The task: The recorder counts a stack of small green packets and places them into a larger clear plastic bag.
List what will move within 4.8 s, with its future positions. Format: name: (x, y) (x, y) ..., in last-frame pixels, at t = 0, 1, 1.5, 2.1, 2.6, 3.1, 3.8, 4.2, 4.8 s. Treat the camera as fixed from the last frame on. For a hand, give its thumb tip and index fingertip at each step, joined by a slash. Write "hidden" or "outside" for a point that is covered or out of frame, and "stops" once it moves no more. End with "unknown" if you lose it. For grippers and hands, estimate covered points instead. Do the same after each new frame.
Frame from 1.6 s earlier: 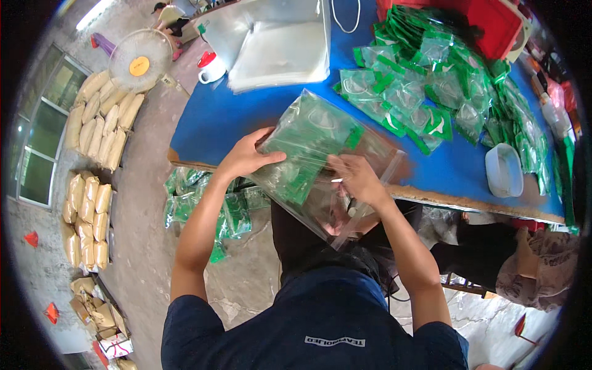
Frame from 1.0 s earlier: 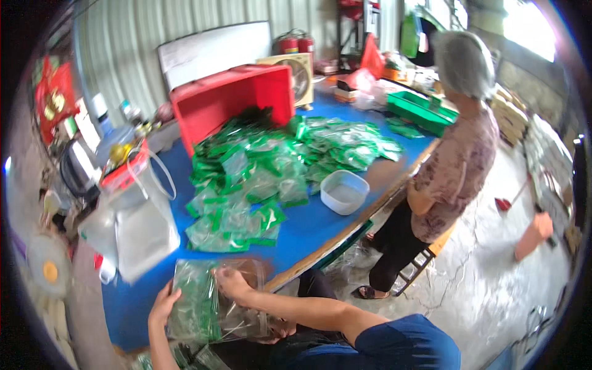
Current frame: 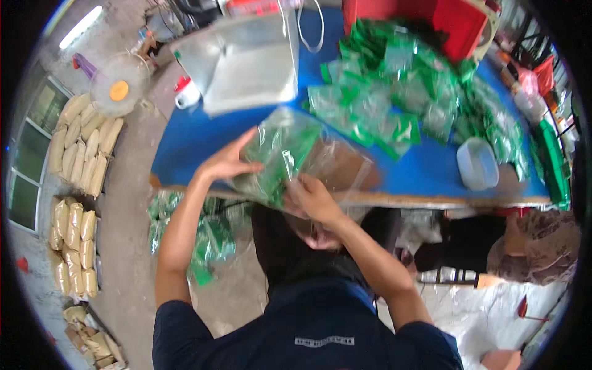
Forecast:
large clear plastic bag with green packets: (291, 162) (248, 170) (225, 160) stops
stack of small green packets: hidden hidden hidden (306, 207) (300, 209) (309, 201) (309, 201) (303, 198) (315, 250)
small green packet: hidden hidden hidden (346, 157) (369, 201) hidden hidden hidden hidden
small green packet: hidden hidden hidden (395, 167) (395, 167) (382, 173) (399, 165) (310, 199) hidden
small green packet: hidden hidden hidden hidden (357, 167) (357, 167) (357, 167) (357, 167) (365, 200)
left hand: (258, 161)/(251, 123) (233, 181)/(231, 146) (279, 204)/(285, 218) (306, 214)/(309, 206) (303, 226)/(305, 214) (305, 220)/(301, 205) (310, 214)/(310, 204) (312, 222)/(314, 207) (307, 249)/(313, 238)
right hand: (292, 175)/(290, 183) (343, 142)/(360, 119) (341, 181)/(361, 154) (348, 203)/(352, 183) (385, 212)/(379, 186) (368, 186)/(367, 165) (406, 170)/(398, 164) (314, 219)/(318, 210) (379, 194)/(378, 193)

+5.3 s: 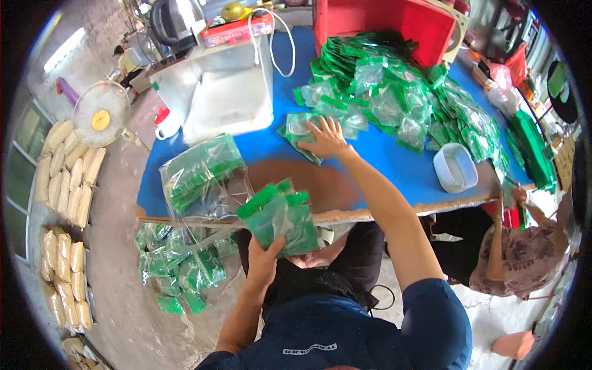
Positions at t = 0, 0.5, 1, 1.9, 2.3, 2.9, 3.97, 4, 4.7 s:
stack of small green packets: (280, 219) (288, 221) (299, 219) (280, 220) (274, 215) (268, 218) (273, 218) stops
small green packet: (303, 131) (319, 142) (304, 237) hidden hidden hidden hidden hidden hidden
small green packet: hidden hidden hidden (319, 149) (319, 149) (311, 150) (308, 184) (300, 185) hidden
small green packet: hidden hidden hidden hidden hidden hidden (299, 140) (299, 140) (304, 175)
left hand: (281, 236)/(274, 220) (288, 236)/(294, 226) (275, 216)/(303, 213) (277, 240)/(284, 227) (288, 245)/(290, 229) (267, 237)/(265, 224) (280, 233)/(278, 220) stops
right hand: (301, 145)/(310, 121) (333, 155)/(328, 143) (325, 246)/(309, 227) (322, 222)/(320, 211) (292, 241)/(294, 216) (327, 156)/(329, 151) (333, 195)/(335, 193) (329, 194)/(331, 194) (329, 178)/(325, 179)

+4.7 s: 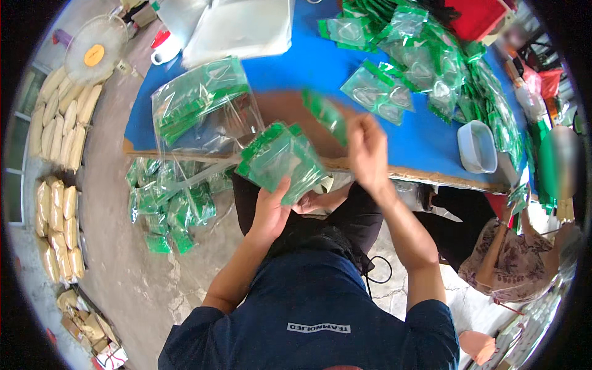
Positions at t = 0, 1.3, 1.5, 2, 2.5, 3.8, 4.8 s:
stack of small green packets: (280, 164) (274, 160) (283, 158) (286, 166) (279, 167) (318, 179) (276, 169)
small green packet: (375, 91) (325, 124) hidden hidden hidden hidden hidden
small green packet: hidden hidden hidden (362, 85) (319, 130) hidden hidden
small green packet: hidden hidden hidden (408, 98) (392, 116) (321, 165) hidden
left hand: (285, 177)/(289, 164) (271, 179)/(278, 169) (270, 173)/(282, 167) (280, 183)/(287, 170) (278, 187)/(282, 169) (321, 197)/(324, 177) (269, 196)/(272, 175)
right hand: (352, 125)/(346, 125) (337, 158)/(338, 145) (390, 75)/(398, 70) (363, 111)/(365, 87) (321, 177)/(320, 154) (326, 160)/(332, 138) (368, 100)/(384, 82)

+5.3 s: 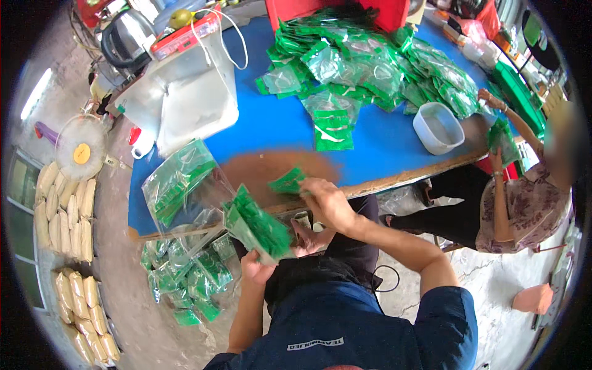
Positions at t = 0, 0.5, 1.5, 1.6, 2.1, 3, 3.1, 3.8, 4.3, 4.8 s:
stack of small green packets: (257, 227) (258, 221) (264, 215) (266, 216) (269, 215) (284, 168) (284, 177) (252, 162) (249, 223) (251, 224)
small green packet: (333, 130) (308, 152) hidden hidden hidden hidden hidden hidden hidden hidden
small green packet: (331, 105) (331, 105) (343, 98) (331, 116) (273, 212) hidden hidden hidden hidden hidden
small green packet: hidden hidden hidden hidden hidden hidden hidden (284, 112) (260, 155) hidden
small green packet: hidden hidden hidden hidden hidden hidden hidden hidden (292, 142) (288, 175)
small bunch of green packets: hidden hidden hidden hidden hidden hidden hidden (355, 121) (333, 144) (333, 144)
left hand: (251, 252)/(264, 229) (252, 244)/(257, 225) (268, 239)/(267, 225) (268, 240)/(270, 227) (274, 239)/(273, 218) (294, 189)/(274, 157) (289, 190)/(273, 165) (260, 178)/(245, 166) (251, 245)/(257, 224) (258, 247)/(253, 229)
right hand: (303, 203)/(303, 193) (306, 206)/(309, 162) (314, 114)/(328, 108) (307, 129)/(324, 115) (303, 197)/(295, 191) (315, 191)/(283, 150) (316, 140)/(301, 112) (302, 125)/(324, 99) (272, 181)/(269, 157) (296, 193)/(288, 178)

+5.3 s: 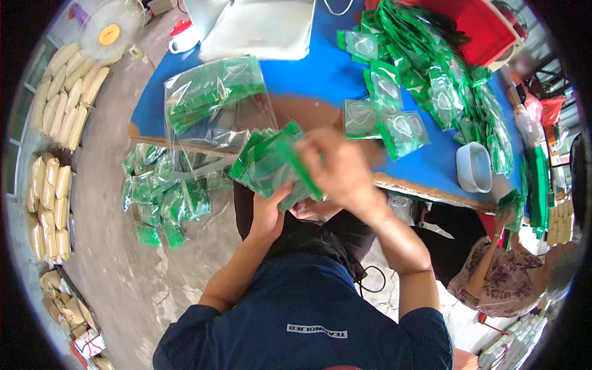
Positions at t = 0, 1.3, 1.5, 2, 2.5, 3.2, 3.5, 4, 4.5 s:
stack of small green packets: (270, 166) (274, 159) (275, 162) (281, 166) (290, 165) (292, 175) (295, 199) (287, 182) (280, 175)
left hand: (289, 183)/(283, 165) (276, 182)/(272, 162) (275, 189)/(272, 166) (281, 197)/(275, 168) (285, 198)/(283, 168) (284, 201)/(288, 172) (287, 220)/(289, 184) (265, 206)/(283, 187) (266, 203)/(276, 179)
right hand: (305, 145)/(310, 145) (361, 75)/(355, 79) (322, 121)/(327, 121) (319, 124)/(321, 129) (347, 115)/(345, 119) (334, 136)/(333, 142) (405, 95)/(400, 96) (372, 229)/(375, 233) (361, 114)/(362, 97)

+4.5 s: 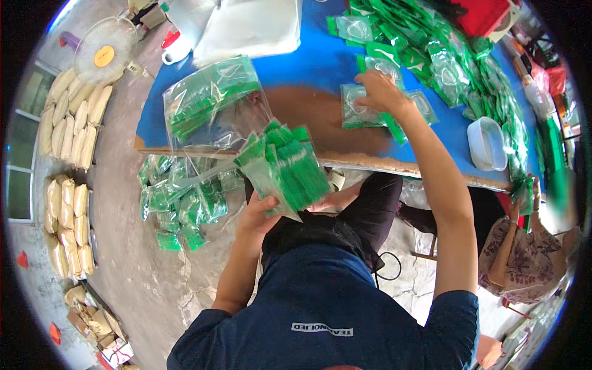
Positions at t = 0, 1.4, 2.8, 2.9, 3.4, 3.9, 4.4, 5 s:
stack of small green packets: (282, 171) (294, 165) (315, 185) (315, 181) (295, 166) (301, 168) (296, 156) (298, 98)
small green packet: (361, 106) (335, 124) hidden hidden hidden hidden hidden hidden
small bunch of green packets: (416, 111) (416, 111) (416, 111) (416, 111) (391, 114) (403, 119) (450, 95) hidden
left hand: (270, 200)/(279, 175) (269, 192)/(292, 168) (305, 208)/(311, 179) (302, 203)/(307, 177) (276, 193)/(290, 175) (282, 194)/(297, 177) (271, 159)/(299, 148) (306, 137)/(294, 104)
right hand: (359, 99)/(358, 81) (341, 152)/(371, 124) (345, 161)/(339, 154) (372, 118)/(376, 114) (397, 117)/(413, 105) (418, 107)/(420, 101) (462, 112)/(463, 115) (331, 138)/(354, 81)

